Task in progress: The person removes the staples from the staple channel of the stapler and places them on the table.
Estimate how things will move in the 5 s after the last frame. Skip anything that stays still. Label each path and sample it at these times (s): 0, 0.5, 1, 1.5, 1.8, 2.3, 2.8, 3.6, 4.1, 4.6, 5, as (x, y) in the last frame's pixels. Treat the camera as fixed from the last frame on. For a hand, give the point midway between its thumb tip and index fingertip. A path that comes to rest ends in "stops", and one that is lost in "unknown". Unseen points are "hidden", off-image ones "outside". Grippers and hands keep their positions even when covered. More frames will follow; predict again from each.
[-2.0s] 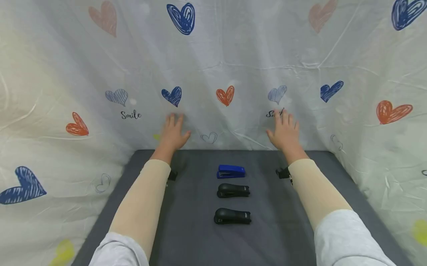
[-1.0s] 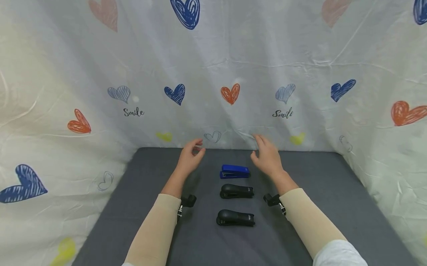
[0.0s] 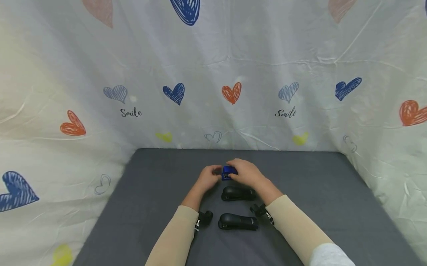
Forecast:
blue stapler: (230, 173) (228, 172) (230, 171) (236, 175) (238, 175) (239, 176) (241, 176) (245, 175) stops
right hand: (226, 169) (225, 170) (228, 169) (234, 164) (240, 162) (246, 161) (251, 163) (265, 168) (266, 171) (266, 167) (262, 164)

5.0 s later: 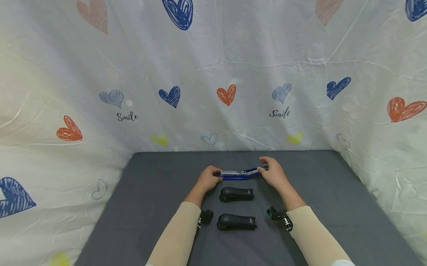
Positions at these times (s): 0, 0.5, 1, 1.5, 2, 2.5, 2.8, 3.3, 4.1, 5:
silver staple strip: hidden hidden hidden hidden hidden hidden (234, 172) (233, 172) (241, 169) (260, 165)
right hand: (258, 163) (249, 161) (238, 170) (236, 174) (237, 175) (236, 173) (235, 171) (234, 171) (243, 170) (263, 165)

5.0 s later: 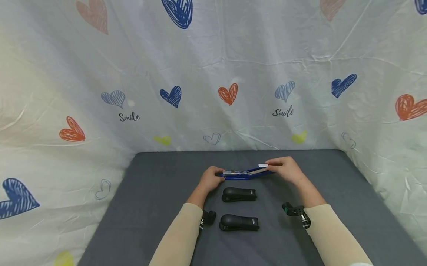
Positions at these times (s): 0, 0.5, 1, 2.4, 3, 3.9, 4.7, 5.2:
silver staple strip: (263, 166) (273, 165) (282, 168) (282, 175) stops
right hand: (266, 165) (275, 164) (285, 167) (286, 175) (287, 173) (274, 160) (259, 160) (250, 164)

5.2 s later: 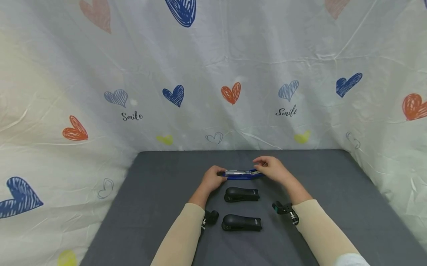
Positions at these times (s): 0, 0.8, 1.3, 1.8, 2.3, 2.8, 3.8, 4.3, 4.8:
blue stapler: (244, 175) (238, 176) (233, 176) (234, 177) (234, 177) (233, 177) (234, 177) (237, 176) (242, 175)
silver staple strip: hidden (231, 172) (231, 172) (230, 173) (229, 172) (230, 172) (229, 172) (232, 168) (240, 165)
right hand: (253, 164) (238, 171) (234, 175) (233, 173) (231, 171) (233, 173) (230, 170) (234, 167) (242, 163)

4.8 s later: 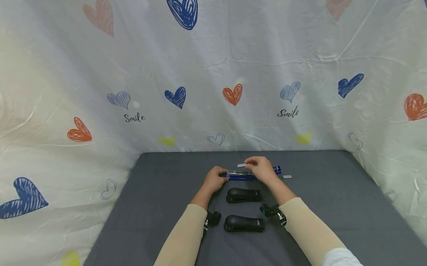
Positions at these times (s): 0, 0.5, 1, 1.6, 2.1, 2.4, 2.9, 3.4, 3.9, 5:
silver staple strip: (242, 166) (252, 163) (265, 163) (277, 165) (288, 169) (293, 172) (298, 174) stops
right hand: (244, 164) (255, 162) (267, 163) (280, 164) (291, 168) (296, 172) (302, 175) (301, 176) (302, 173) (245, 169)

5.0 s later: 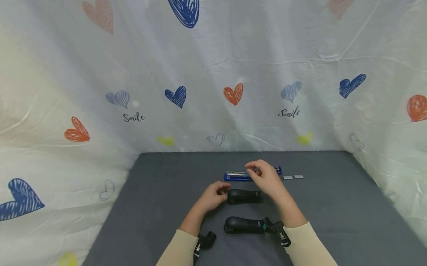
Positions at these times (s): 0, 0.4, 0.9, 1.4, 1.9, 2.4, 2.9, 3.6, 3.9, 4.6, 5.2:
black stapler: (244, 197) (233, 195) (231, 195) (234, 193) (243, 196) (247, 196) (250, 197) (251, 194) (251, 194) (248, 195) (240, 197)
left hand: (228, 191) (232, 196) (231, 199) (231, 200) (231, 197) (230, 196) stops
right hand: (246, 169) (231, 184) (228, 196) (230, 192) (243, 182) (257, 180) (268, 182) (281, 187) (281, 187) (257, 180) (244, 196)

